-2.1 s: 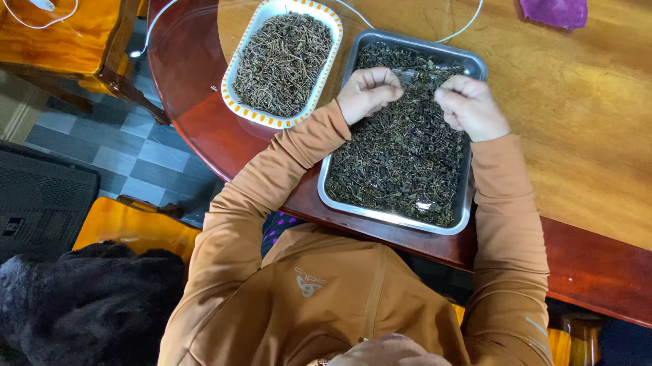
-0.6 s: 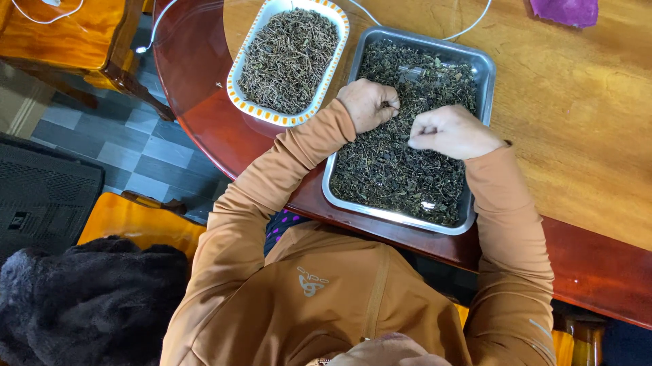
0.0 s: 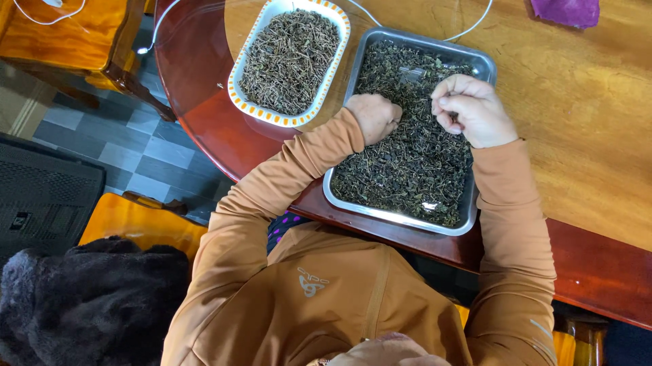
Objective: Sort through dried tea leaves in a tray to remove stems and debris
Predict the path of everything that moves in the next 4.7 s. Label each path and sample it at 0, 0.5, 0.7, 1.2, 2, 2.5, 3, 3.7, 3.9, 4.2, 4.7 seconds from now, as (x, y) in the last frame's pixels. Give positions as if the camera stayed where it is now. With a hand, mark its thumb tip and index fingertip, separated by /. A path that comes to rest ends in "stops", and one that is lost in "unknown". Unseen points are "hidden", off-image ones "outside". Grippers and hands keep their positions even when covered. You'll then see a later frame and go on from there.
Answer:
left hand: (395, 125)/(395, 123) (395, 104)/(393, 102) (392, 107)/(391, 103) (393, 113)/(396, 108) (404, 88)/(400, 93) (399, 95)/(398, 93) (372, 158)/(380, 152) (376, 136)/(378, 141) (382, 124)/(384, 123) (367, 114)/(367, 105) (404, 110)/(409, 109)
right hand: (441, 102)/(435, 96) (406, 122)/(401, 122) (402, 136)/(400, 131) (413, 114)/(413, 117) (424, 102)/(426, 110) (411, 133)/(414, 133) (411, 134)/(409, 133) (465, 95)/(462, 87) (478, 102)/(463, 108) (443, 117)/(430, 117) (439, 103)/(433, 98)

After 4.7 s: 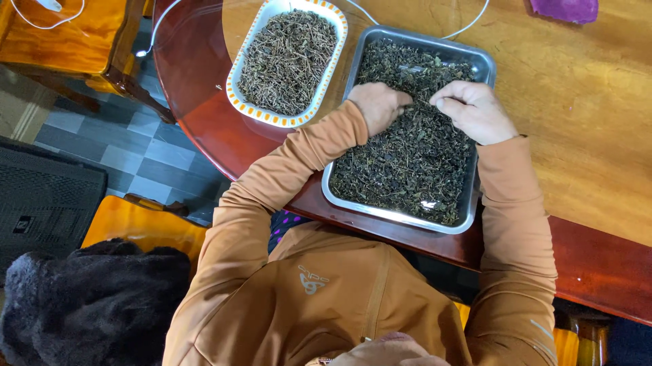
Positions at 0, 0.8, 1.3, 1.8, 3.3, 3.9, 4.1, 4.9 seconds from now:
left hand: (403, 109)/(408, 108) (390, 99)/(393, 94) (394, 63)/(406, 62) (416, 96)/(424, 92) (424, 92)/(425, 88) (406, 112)/(413, 108) (417, 105)/(420, 100) (407, 167)/(413, 167)
right hand: (437, 102)/(432, 97) (433, 111)/(430, 104) (423, 111)/(419, 109) (445, 91)/(444, 89) (436, 93)/(437, 96) (434, 99)/(431, 97) (446, 94)/(441, 96) (466, 92)/(458, 85)

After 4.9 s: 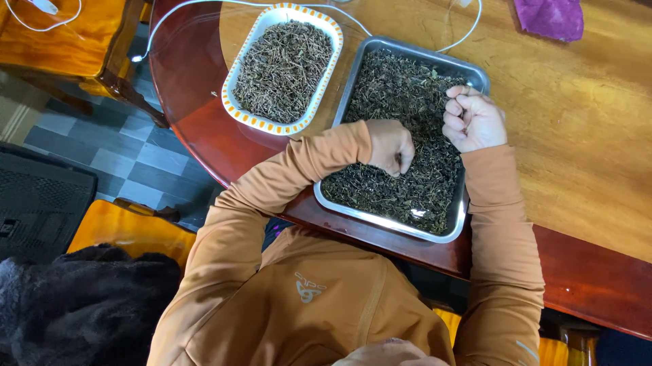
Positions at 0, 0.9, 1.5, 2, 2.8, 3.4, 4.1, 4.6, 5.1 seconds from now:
small bunch of tea stems: (464, 118) (455, 123) hidden hidden (398, 158) (447, 123) (464, 117) (417, 98) (366, 76)
left hand: (400, 173)/(406, 173) (403, 77)/(403, 80) (379, 103)/(378, 100) (400, 101)/(397, 101) (401, 80)/(404, 72) (398, 81)/(403, 83) (377, 114)/(379, 115) (393, 97)/(390, 101) (321, 27)/(321, 30)
right hand: (458, 101)/(450, 94) (444, 105)/(437, 99) (428, 119)/(428, 114) (389, 151)/(392, 139) (403, 164)/(389, 160) (442, 109)/(447, 106) (457, 92)/(450, 94) (431, 116)/(432, 106) (434, 86)/(426, 87)

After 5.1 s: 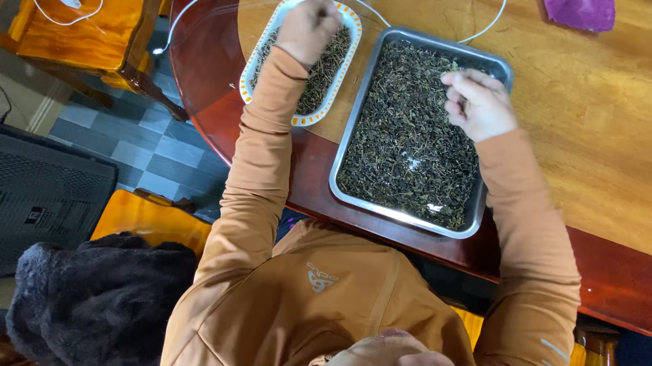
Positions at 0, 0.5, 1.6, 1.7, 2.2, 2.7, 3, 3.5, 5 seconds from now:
white basket with orange-striped rim: (301, 61) (301, 61) (301, 61) (301, 61) (301, 61) (301, 61) (301, 61) hidden (315, 64)
small bunch of tea stems: (382, 68) (324, 44) hidden hidden hidden hidden hidden hidden hidden
left hand: (336, 18)/(336, 21) (290, 10)/(289, 3) (349, 73)/(345, 71) (352, 67)/(350, 65) (351, 63)/(347, 59) (359, 70)/(357, 56) (361, 64)/(357, 51) unknown
right hand: (452, 78)/(443, 79) outside (487, 82)/(487, 74) (489, 82)/(489, 75) (489, 89)/(490, 82) (490, 88)/(489, 83) (489, 89)/(488, 84) (489, 89)/(488, 84) (460, 95)/(455, 98)

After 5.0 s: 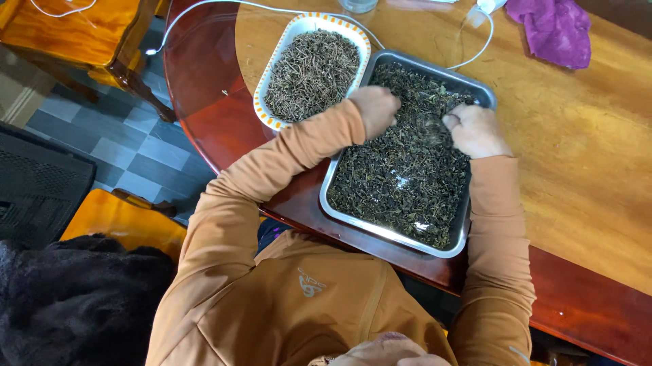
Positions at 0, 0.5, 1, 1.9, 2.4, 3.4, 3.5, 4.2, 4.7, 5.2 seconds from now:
left hand: (391, 126)/(390, 116) (396, 122)/(401, 116) (405, 119)/(409, 116) (414, 100)/(407, 96) (415, 134)/(414, 135) (420, 117)/(422, 112) (420, 113)/(422, 109) (397, 96)/(401, 97) (412, 117)/(415, 116) (416, 169)/(418, 154)
right hand: (450, 116)/(445, 118) (429, 128)/(427, 122) (427, 129)/(428, 122) (420, 135)/(423, 132) (452, 109)/(449, 113) (429, 128)/(429, 125) (438, 119)/(440, 120) (417, 123)/(415, 117) (459, 114)/(463, 107) (454, 115)/(449, 108)

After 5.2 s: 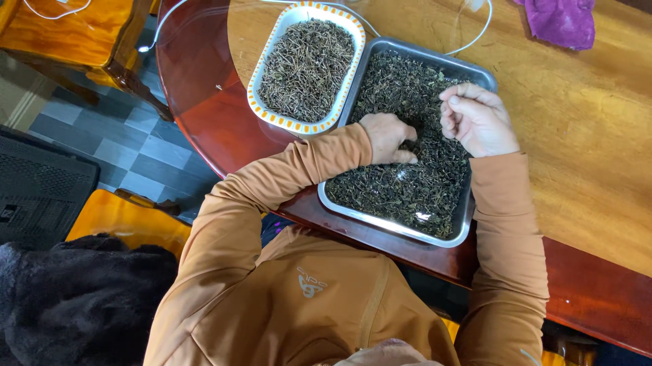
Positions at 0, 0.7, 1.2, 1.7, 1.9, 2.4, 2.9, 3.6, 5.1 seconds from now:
left hand: (413, 158)/(415, 143) (417, 119)/(418, 121) (408, 105)/(406, 112) (409, 93)/(408, 104) (407, 100)/(410, 102) (408, 109)/(412, 107) (410, 114)/(413, 110) (422, 96)/(433, 116) (421, 113)/(424, 110)
right hand: (450, 102)/(444, 95) (423, 157)/(421, 149) (425, 135)/(422, 134) (438, 110)/(442, 115) (445, 108)/(444, 108) (447, 137)/(446, 136) (428, 134)/(429, 137) (440, 111)/(435, 120) (460, 113)/(455, 117)

